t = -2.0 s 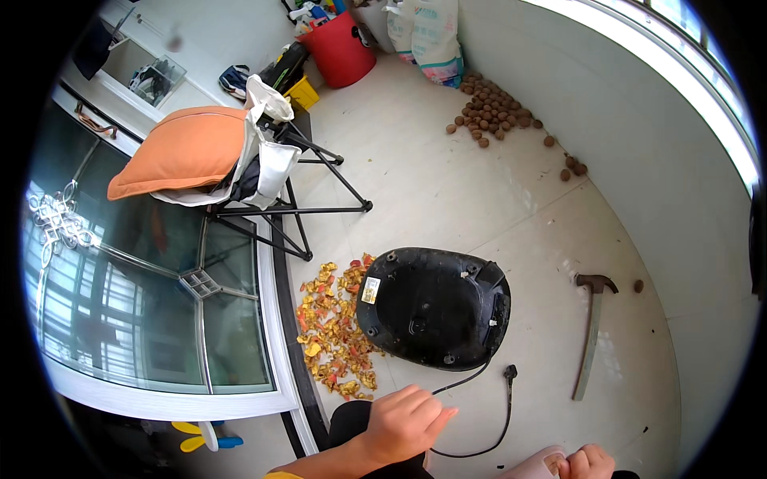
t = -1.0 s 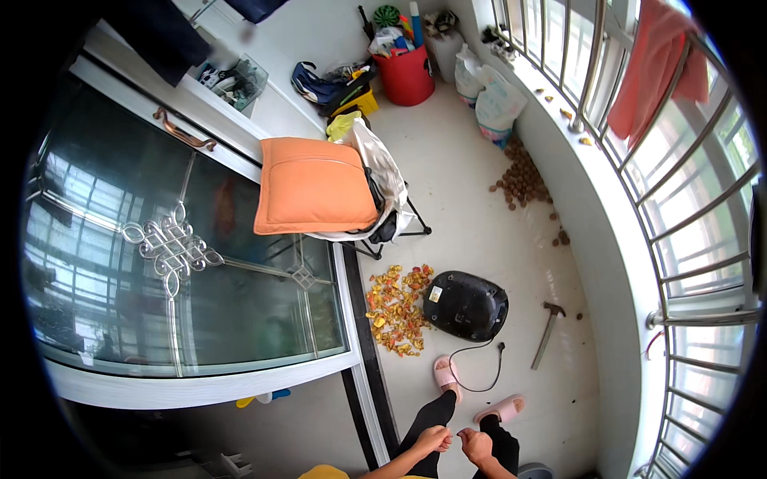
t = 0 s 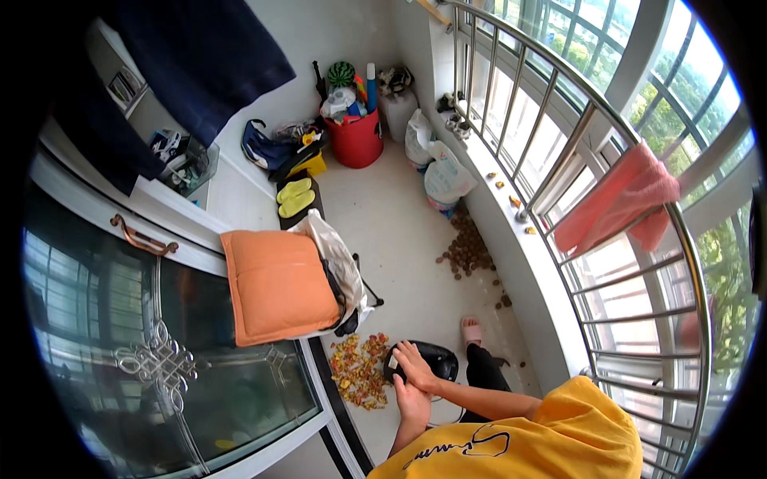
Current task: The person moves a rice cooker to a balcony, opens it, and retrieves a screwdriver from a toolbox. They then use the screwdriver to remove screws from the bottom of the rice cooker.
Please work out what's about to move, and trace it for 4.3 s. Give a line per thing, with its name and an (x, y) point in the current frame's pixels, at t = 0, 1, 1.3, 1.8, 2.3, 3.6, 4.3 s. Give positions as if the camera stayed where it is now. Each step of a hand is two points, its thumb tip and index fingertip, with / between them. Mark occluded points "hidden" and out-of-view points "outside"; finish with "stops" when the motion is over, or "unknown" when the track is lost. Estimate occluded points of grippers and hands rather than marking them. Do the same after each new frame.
left hand: (396, 374)/(414, 358) (370, 217)/(374, 220) (336, 186)/(338, 192) (316, 148)/(331, 143) (300, 173)/(306, 172) (317, 206)/(320, 205) (310, 211)/(322, 216)
right hand: (397, 366)/(394, 348) (449, 203)/(445, 210) (413, 181)/(409, 187) (368, 137)/(366, 144) (331, 147)/(331, 152) (329, 186)/(332, 189) (310, 191)/(317, 193)

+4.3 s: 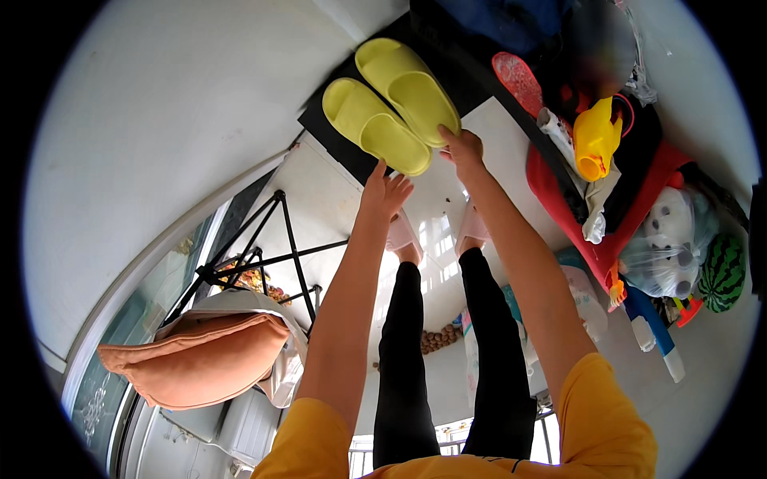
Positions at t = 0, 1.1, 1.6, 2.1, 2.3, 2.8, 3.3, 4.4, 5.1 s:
pair of yellow-green slippers: (393, 110) (501, 166) (485, 176) stops
black metal toolbox with hinged lid: (383, 108) (383, 108) (383, 108) (378, 112) (387, 111) (388, 120) (375, 117) (363, 127) (378, 125)
left hand: (384, 162)/(391, 177) (428, 186)/(432, 186) (407, 187)/(412, 184) (380, 203)/(389, 198) (369, 188)/(374, 189) (352, 184)/(352, 177) (355, 177)/(351, 164) (347, 194)/(348, 174) (341, 181)/(373, 169)
right hand: (438, 130)/(443, 138) (528, 193)/(526, 193) (439, 137)/(440, 135) (439, 140)/(446, 157) (438, 136)/(441, 150) (429, 138)/(433, 151) (427, 134)/(428, 144) (422, 127)/(424, 139) (434, 157)/(435, 162)

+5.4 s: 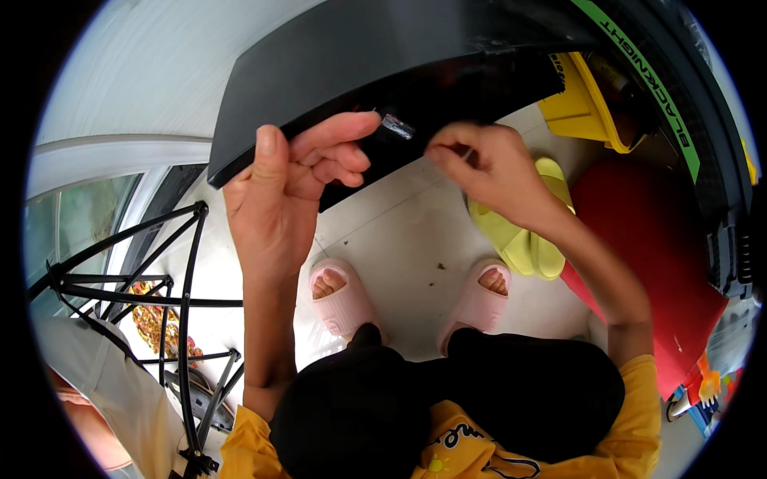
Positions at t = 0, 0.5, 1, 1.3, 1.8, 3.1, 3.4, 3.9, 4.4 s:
black and red power tool battery: hidden hidden hidden hidden hidden (443, 227) (451, 214) (469, 191) (458, 182)
left hand: (246, 129)/(341, 126) (243, 133)/(342, 128) (249, 137)/(326, 130) (255, 137)/(332, 137) (262, 140)/(331, 132) (258, 141)/(317, 123) (263, 147)/(325, 128) (324, 168)/(336, 144) (348, 103)/(334, 79)
right hand: (441, 159)/(441, 156) (412, 111)/(409, 84) (343, 154)/(324, 142) (343, 172)/(308, 158) (358, 181)/(301, 155) (447, 265)/(455, 131) (467, 260)/(448, 107) (542, 257)/(437, 104) (560, 240)/(420, 111)

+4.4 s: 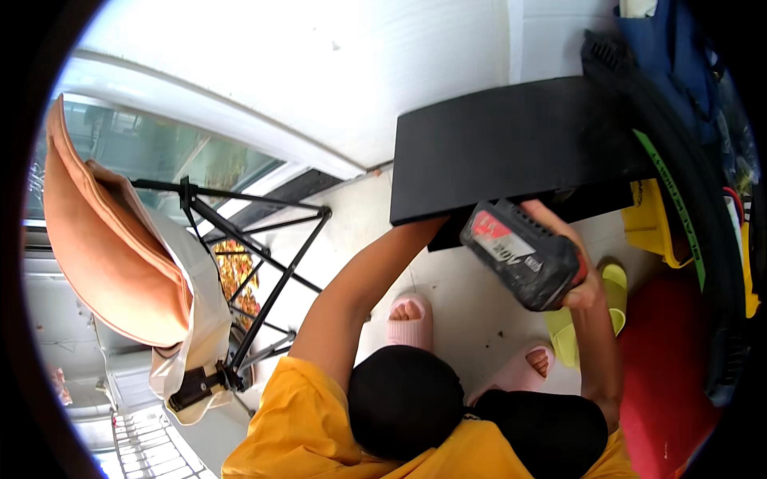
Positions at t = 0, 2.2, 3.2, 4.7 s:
black and red power tool battery: (523, 254) (514, 249) (522, 256) (448, 231)
yellow and green screwdriver: hidden hidden (436, 241) (395, 257)
left hand: (472, 178)/(466, 156) (422, 196)/(416, 179) (425, 258)/(440, 259) (413, 206)/(425, 192)
right hand: (572, 303)/(515, 203) (526, 292)/(503, 208) (546, 306)/(521, 203) (455, 253)/(445, 228)

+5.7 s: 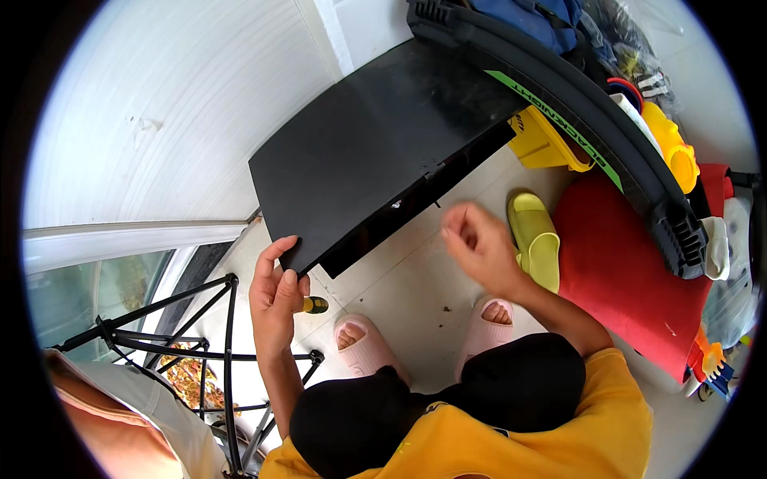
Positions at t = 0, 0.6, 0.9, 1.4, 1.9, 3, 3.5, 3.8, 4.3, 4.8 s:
black metal toolbox with hinged lid: (383, 156) (389, 155) (386, 155) (378, 139) (378, 139) (378, 139) (378, 139) (378, 139) (378, 139) hidden
yellow and green screwdriver: (312, 304) (323, 329) (308, 324) (300, 238) (319, 283) hidden hidden hidden outside outside
left hand: (294, 271)/(291, 241) (318, 283)/(321, 261) (290, 271)/(305, 264) (299, 271)/(332, 273) (381, 292)/(390, 286) unknown
right hand: (437, 240)/(437, 228) (456, 215)/(464, 242) (447, 216)/(455, 234) (491, 292)/(492, 262) (486, 341)/(498, 334) unknown

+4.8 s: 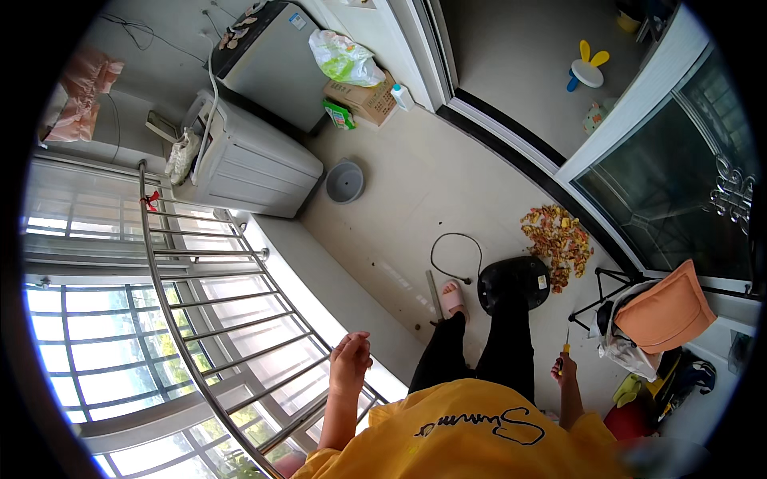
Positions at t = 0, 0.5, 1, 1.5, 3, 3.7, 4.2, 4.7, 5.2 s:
yellow and green screwdriver: (566, 348) (534, 335) (551, 260) (524, 248) (486, 287) (493, 291) (516, 284) (525, 287) (527, 265)
left hand: (357, 336)/(365, 336) (396, 246)/(405, 251) (466, 96)/(476, 104) (499, 63)/(504, 79) (539, 258)/(531, 259) (552, 271)/(551, 272) (553, 268)/(550, 267) (542, 263)/(533, 267) (521, 257)/(524, 260)
right hand: (560, 352)/(562, 361) (530, 338)/(531, 347) (547, 257)/(551, 266) (517, 246)/(509, 249) (485, 285)/(479, 279) (490, 291)/(489, 294) (513, 285)/(513, 288) (522, 287)/(523, 291) (525, 267)/(526, 270)

